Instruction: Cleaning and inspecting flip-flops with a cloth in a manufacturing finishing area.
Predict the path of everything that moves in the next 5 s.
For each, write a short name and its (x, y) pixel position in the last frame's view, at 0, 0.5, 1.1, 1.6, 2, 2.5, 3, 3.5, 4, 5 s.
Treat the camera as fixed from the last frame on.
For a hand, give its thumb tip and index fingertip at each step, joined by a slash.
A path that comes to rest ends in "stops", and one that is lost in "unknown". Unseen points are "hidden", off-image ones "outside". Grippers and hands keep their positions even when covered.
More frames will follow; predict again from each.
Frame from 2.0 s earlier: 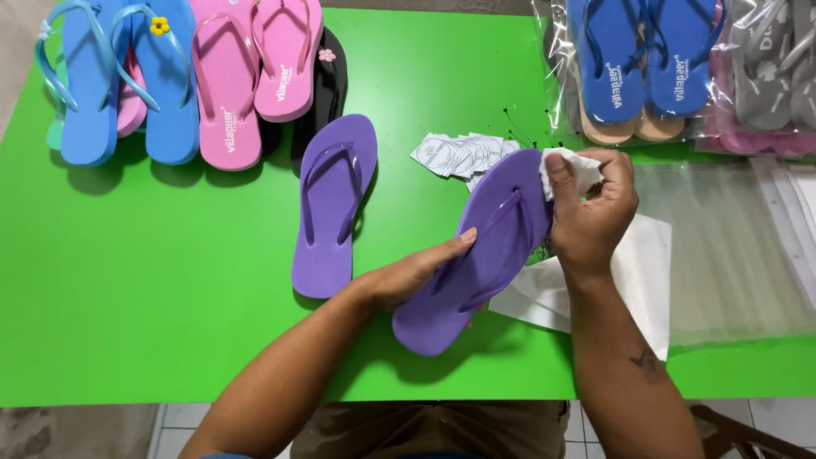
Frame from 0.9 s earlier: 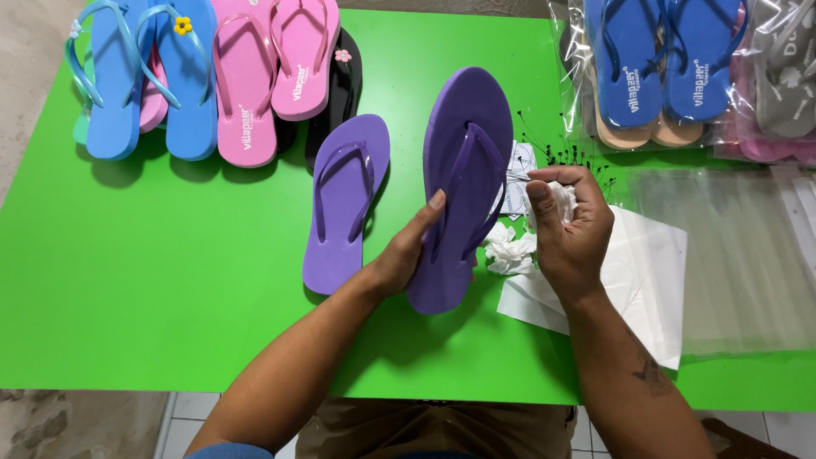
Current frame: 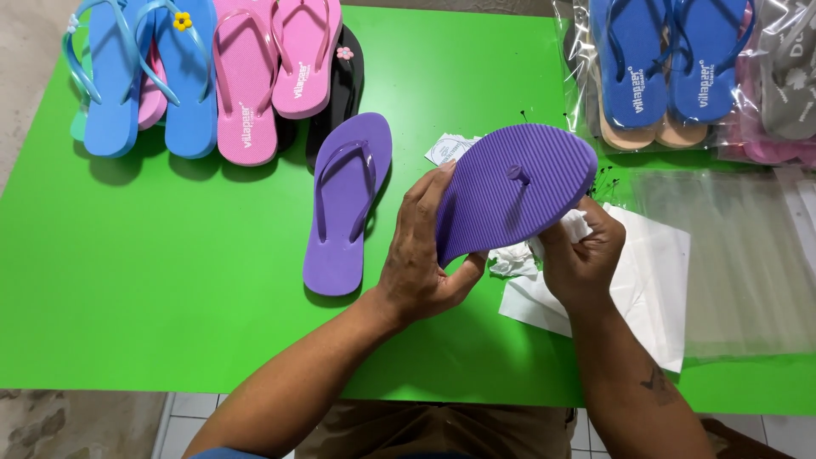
purple flip-flop: (510, 191) (443, 189) (465, 221) (436, 199) (412, 180) (442, 202) (465, 226) (458, 220) (464, 220) (456, 197)
crumpled white wiping cloth: (570, 227) (566, 213) (541, 196) (566, 183) (551, 201) (543, 206) (541, 206) (543, 195) (516, 205) (476, 232)
left hand: (480, 246)/(450, 169) (446, 204)/(453, 203) (429, 179)/(494, 216) (393, 159)/(468, 185) (364, 147)/(440, 161) (408, 167)/(468, 185) (452, 199)/(493, 212) (452, 196)/(478, 189) (468, 210)/(462, 181) (433, 193)/(462, 187)
right hand: (538, 211)/(541, 229) (558, 189)/(539, 184) (515, 190)/(532, 180) (549, 169)/(557, 174) (541, 181)/(544, 177) (524, 186)/(531, 181) (524, 185)/(531, 182) (519, 188)/(533, 182) (520, 200)/(512, 187) (472, 231)/(466, 212)

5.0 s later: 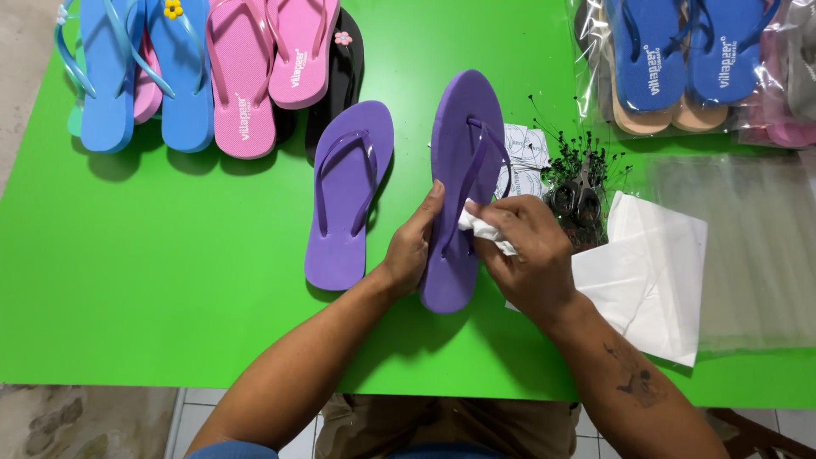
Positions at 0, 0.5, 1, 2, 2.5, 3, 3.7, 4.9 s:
purple flip-flop: (462, 189) (439, 167) (433, 162) (449, 180) (445, 182) (468, 202) (510, 244) (439, 182)
crumpled white wiping cloth: (482, 227) (458, 250) (464, 234) (469, 260) (541, 203) (551, 187) (620, 166) (523, 211)
left hand: (438, 186)/(468, 178) (416, 160)/(460, 161) (405, 155)/(453, 169) (482, 203)/(468, 199) (483, 201)/(467, 210) (490, 241)/(482, 238) (498, 291)/(495, 288) (407, 154)/(460, 154)
right hand: (478, 225)/(472, 205) (459, 252)/(448, 237) (468, 239)/(460, 221) (462, 260)/(459, 256) (528, 202)/(528, 195) (522, 183)/(533, 178) (592, 146)/(614, 152) (513, 205)/(514, 197)

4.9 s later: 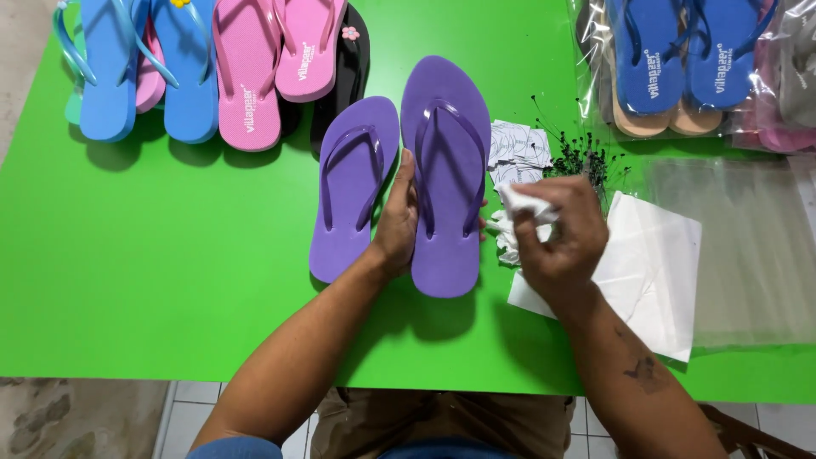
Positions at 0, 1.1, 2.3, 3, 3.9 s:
purple flip-flop: (446, 176) (451, 168) (468, 131) (486, 104) (486, 104)
purple flip-flop: (352, 189) (352, 189) (352, 189) (362, 190) (433, 206)
crumpled white wiping cloth: (528, 207) (502, 216) (493, 199) (500, 197) (481, 233)
left hand: (416, 148)/(467, 149) (434, 173)/(413, 151) (453, 181)/(430, 139) (354, 142)/(331, 146) (425, 158)/(404, 143)
right hand: (518, 200)/(519, 192) (489, 214)/(495, 207) (487, 207)/(489, 204) (487, 193)/(501, 199) (468, 235)/(466, 230)

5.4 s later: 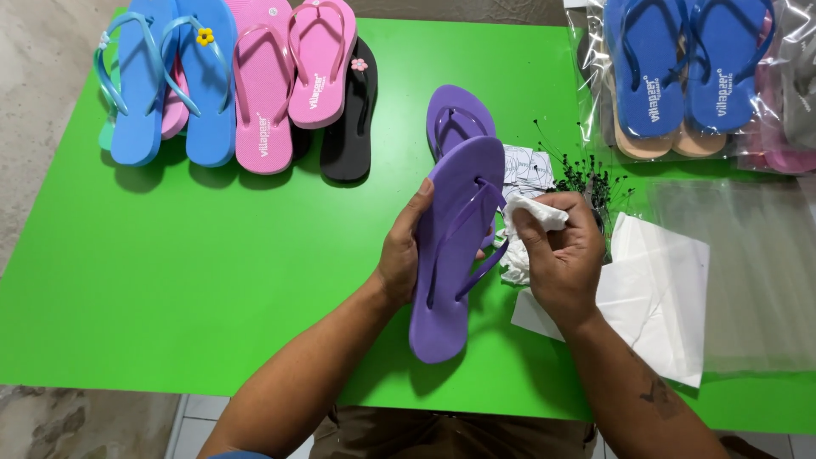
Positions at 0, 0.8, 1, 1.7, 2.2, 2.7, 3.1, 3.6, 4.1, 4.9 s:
purple flip-flop: (453, 249) (437, 233) (433, 226) (421, 219) (449, 246) (453, 253) (439, 238) (427, 228) (461, 264) (445, 252)
crumpled white wiping cloth: (535, 214) (495, 234) (490, 253) (457, 263) (537, 213) (518, 229) (500, 248) (467, 283) (522, 227) (489, 288)
left hand: (430, 169)/(482, 198) (404, 159)/(456, 174) (394, 164)/(442, 178) (386, 171)/(426, 187) (424, 170)/(470, 186) (435, 184)/(472, 192) (397, 170)/(435, 165) (386, 171)/(423, 173) (471, 213)/(479, 191) (438, 192)/(448, 188)
right hand: (523, 211)/(531, 210) (498, 230)/(483, 219) (481, 244)/(470, 240) (457, 260)/(449, 249) (524, 211)/(526, 202) (514, 224)/(504, 215) (495, 242)/(482, 230) (467, 282)/(450, 272) (514, 227)/(510, 207) (480, 283)/(467, 271)

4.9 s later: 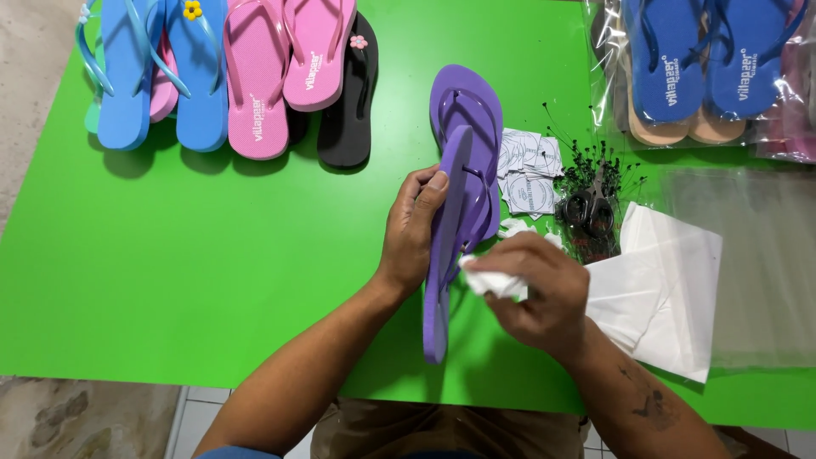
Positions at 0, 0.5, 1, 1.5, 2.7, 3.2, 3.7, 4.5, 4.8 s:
purple flip-flop: (447, 242) (464, 246) (456, 243) (463, 240) (450, 225) (463, 239) (484, 278) stops
crumpled white wiping cloth: (493, 280) (515, 215) (483, 257) (511, 218) (519, 221) (481, 260) (540, 209) (536, 209) (583, 189)
left hand: (441, 178)/(452, 173) (452, 196)/(462, 172) (434, 178)/(454, 189) (451, 198)/(455, 167) (441, 163)/(459, 177) (476, 201)/(457, 179) (510, 242)/(496, 210) stops
right hand: (484, 275)/(471, 262) (515, 220)/(506, 215) (476, 258)/(466, 252) (505, 224)/(498, 214) (509, 218)/(502, 209) (491, 253)/(467, 244) (523, 205)/(537, 210) (515, 195)/(538, 214) (556, 175)/(585, 198)

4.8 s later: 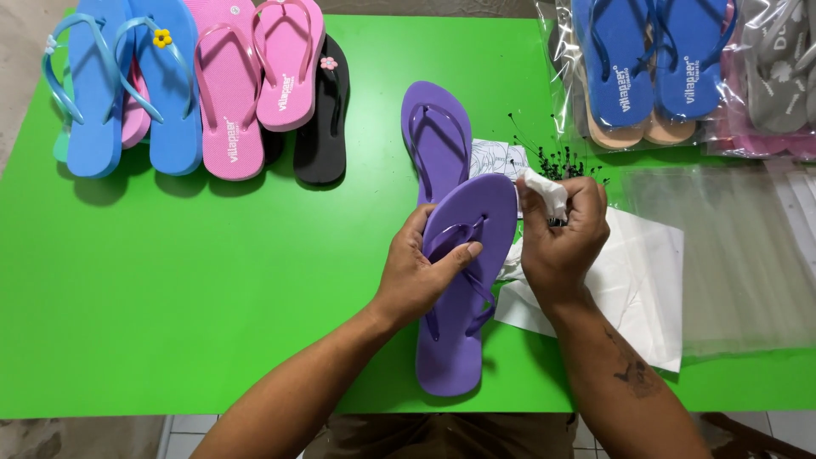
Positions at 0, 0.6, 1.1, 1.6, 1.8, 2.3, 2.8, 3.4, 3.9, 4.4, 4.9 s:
purple flip-flop: (460, 283) (453, 271) (447, 264) (445, 265) (455, 264) (463, 271) (461, 269) (459, 274) (451, 261) (444, 252) (421, 217)
crumpled white wiping cloth: (546, 195) (533, 202) (534, 199) (533, 195) (522, 198) (522, 204) (533, 186) (475, 244) (542, 214) (457, 237) (429, 261)
left hand: (482, 245)/(467, 219) (469, 232)/(451, 210) (462, 223)/(442, 202) (464, 224)/(442, 202) (419, 206)/(440, 192) (436, 233)/(454, 210) (484, 259)/(471, 209) (485, 260)/(481, 216) (456, 238)/(463, 215) (438, 219)/(454, 198) (378, 166)/(418, 196)
right hand: (520, 183)/(549, 203) (506, 190)/(530, 206) (508, 191)/(528, 207) (507, 187)/(524, 203) (502, 192)/(518, 199) (498, 193)/(520, 203) (524, 182)/(539, 184) (472, 244)/(466, 228) (528, 209)/(538, 215) (461, 229)/(455, 224) (445, 259)/(416, 257)

